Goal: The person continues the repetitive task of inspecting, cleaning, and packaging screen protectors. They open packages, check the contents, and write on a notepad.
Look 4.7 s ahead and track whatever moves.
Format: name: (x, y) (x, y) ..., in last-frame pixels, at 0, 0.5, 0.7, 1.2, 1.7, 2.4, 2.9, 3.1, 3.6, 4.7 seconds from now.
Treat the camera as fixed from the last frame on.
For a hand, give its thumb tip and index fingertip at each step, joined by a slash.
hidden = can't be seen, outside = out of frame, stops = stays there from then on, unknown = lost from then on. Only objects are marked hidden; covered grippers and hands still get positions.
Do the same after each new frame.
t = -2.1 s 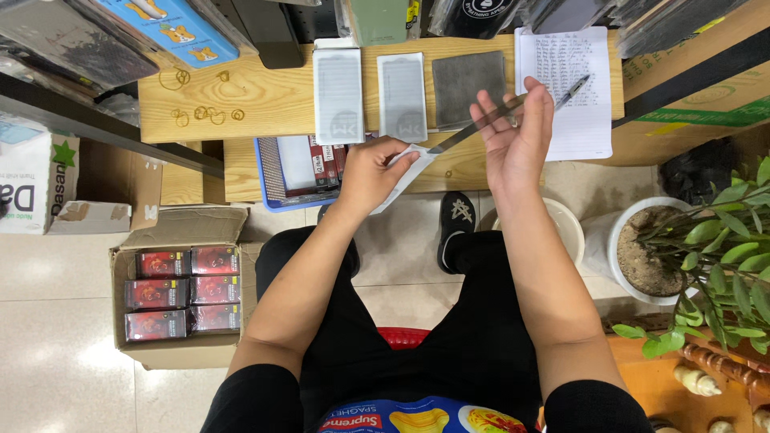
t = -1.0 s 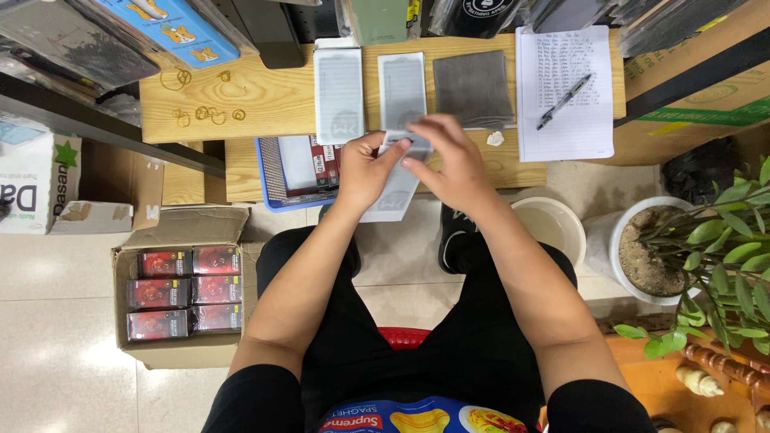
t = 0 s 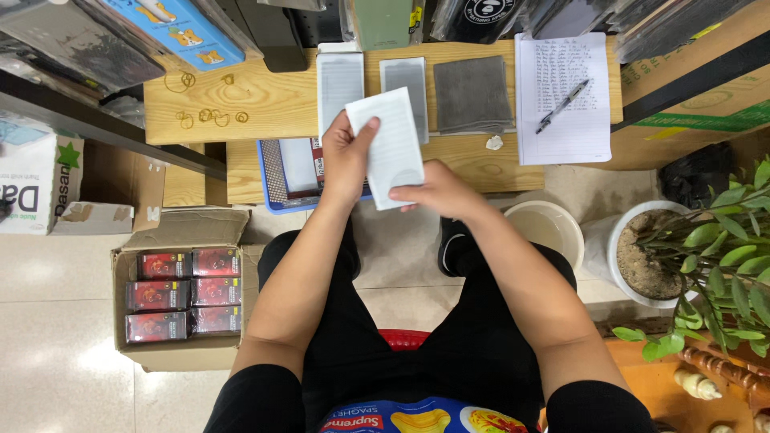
white translucent protector sleeve: (389, 148) (392, 137) (413, 147) (430, 166) (335, 110) (343, 98) (333, 95) stops
white translucent protector sleeve: (408, 84) (408, 84) (408, 84) (408, 84) (401, 104) (405, 102) (360, 123) (356, 130) (368, 136) (428, 177)
left hand: (376, 122)/(378, 121) (360, 126)/(373, 144) (399, 142)/(402, 159) (422, 161)/(417, 167) (332, 106)/(321, 111) (336, 96)/(314, 94) (343, 94)/(382, 91) (340, 100)/(393, 99) (348, 116)/(421, 129) (414, 148)/(462, 178)
right hand: (388, 194)/(388, 187) (381, 185)/(380, 191) (414, 150)/(410, 168) (466, 115)/(464, 128) (412, 132)/(432, 139) (420, 128)/(431, 135) (403, 162)/(406, 170) (392, 174)/(390, 187) (390, 185)/(391, 192) (490, 143)/(459, 99)

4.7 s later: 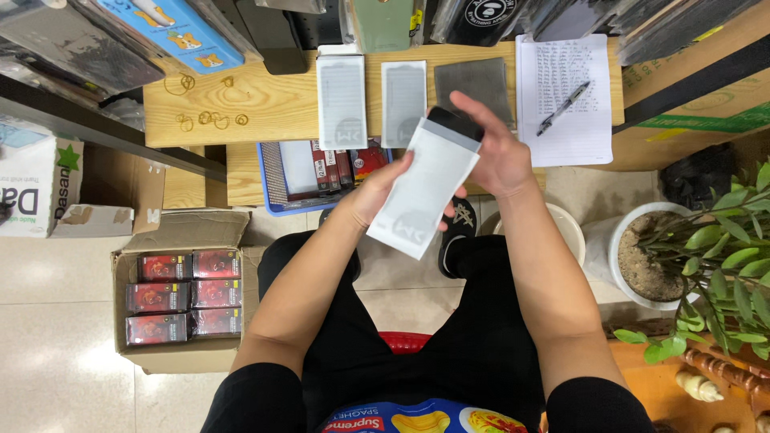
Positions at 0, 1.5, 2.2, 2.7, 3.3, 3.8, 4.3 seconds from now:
white translucent protector sleeve: (422, 189) (402, 191) (381, 169) (326, 145) (383, 172) (350, 204) (386, 222)
black glass screen protector: (454, 125) (431, 176) (406, 159) (353, 127) (410, 165) (371, 134) (413, 167)
left hand: (412, 152)/(461, 181) (406, 152)/(451, 153) (383, 135)/(422, 138) (320, 114)/(372, 105) (392, 144)/(424, 149) (337, 112)/(398, 115) (401, 146)/(431, 146)
right hand: (488, 146)/(457, 101) (469, 128)/(451, 117) (419, 189)/(401, 135) (369, 243)/(346, 204) (443, 165)/(433, 112) (369, 246)/(345, 204) (428, 178)/(406, 130)

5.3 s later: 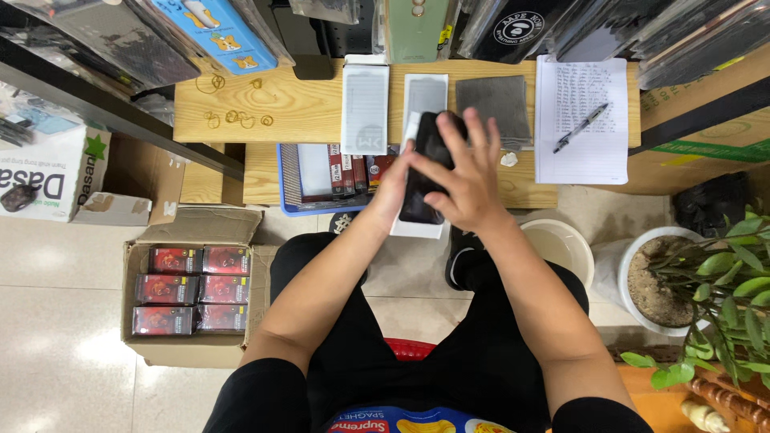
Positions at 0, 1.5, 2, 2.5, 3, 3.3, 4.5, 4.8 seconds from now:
white translucent protector sleeve: (411, 227) (403, 219) (393, 204) (368, 187) (382, 184) (382, 185) (375, 153) (397, 147)
black glass screen protector: (426, 168) (427, 161) (396, 139) (359, 122) (373, 125) (380, 127) (389, 131) (410, 145)
left hand: (415, 145)/(447, 147) (402, 137)/(417, 140) (374, 114)/(407, 110) (326, 107)/(376, 92) (331, 114)/(383, 100) (343, 115)/(388, 105) (373, 120)/(376, 108) (412, 136)/(394, 113)
right hand: (426, 207)/(407, 163) (459, 169)/(466, 112) (421, 192)/(423, 138) (408, 217)/(399, 162) (400, 230)/(384, 180) (407, 223)/(389, 178) (411, 234)/(392, 185) (432, 224)/(411, 174)

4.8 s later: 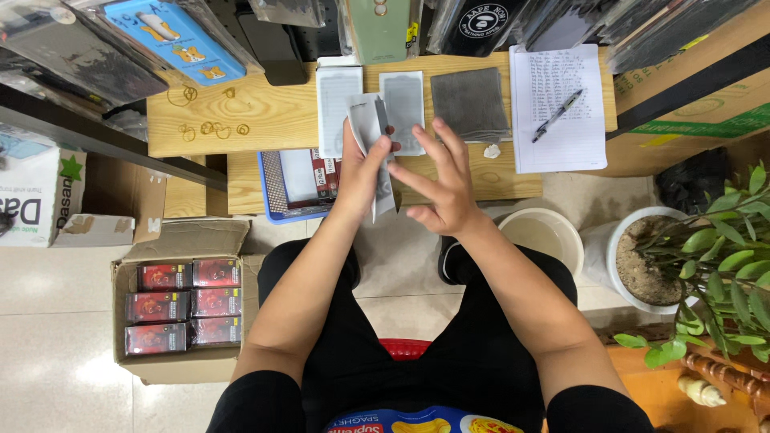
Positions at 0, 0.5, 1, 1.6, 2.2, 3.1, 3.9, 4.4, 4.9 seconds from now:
white translucent protector sleeve: (373, 150) (381, 148) (414, 162) (417, 165) (392, 154) (398, 159) stops
black glass screen protector: (386, 147) (393, 154) (429, 164) (450, 166) (455, 170) (447, 169) stops
left hand: (386, 138)/(369, 116) (395, 146)/(378, 111) (456, 202)/(414, 125) (451, 203)/(415, 125) (417, 165)/(395, 118) (416, 157)/(402, 123) (411, 154)/(400, 126) stops
right hand: (410, 226)/(387, 177) (420, 200)/(392, 167) (465, 175)/(438, 128) (489, 144)/(456, 108) (500, 134)/(442, 115) (494, 130)/(444, 111) (490, 142)/(448, 114) (486, 145)/(448, 116) (493, 134)/(448, 111)

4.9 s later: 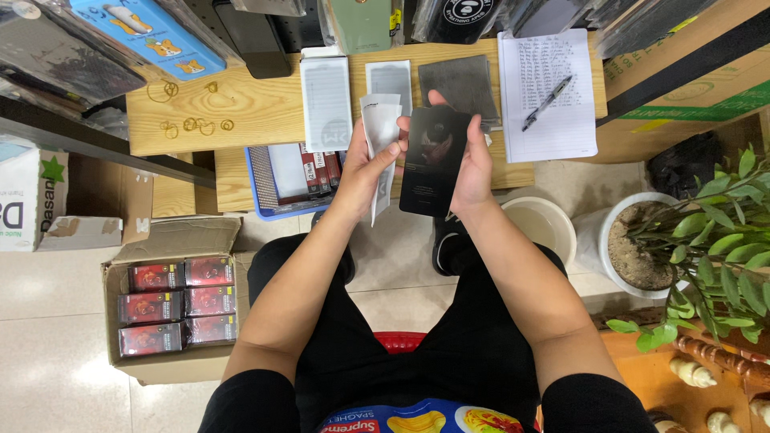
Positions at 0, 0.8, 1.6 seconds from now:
white translucent protector sleeve: (381, 152) (382, 151) (396, 189)
black glass screen protector: (434, 161) (433, 160) (413, 144)
left hand: (400, 150)/(389, 119) (400, 149)/(390, 120) (413, 162)/(415, 138)
right hand: (479, 122)/(433, 100) (475, 114)/(427, 97) (457, 131)/(445, 97)

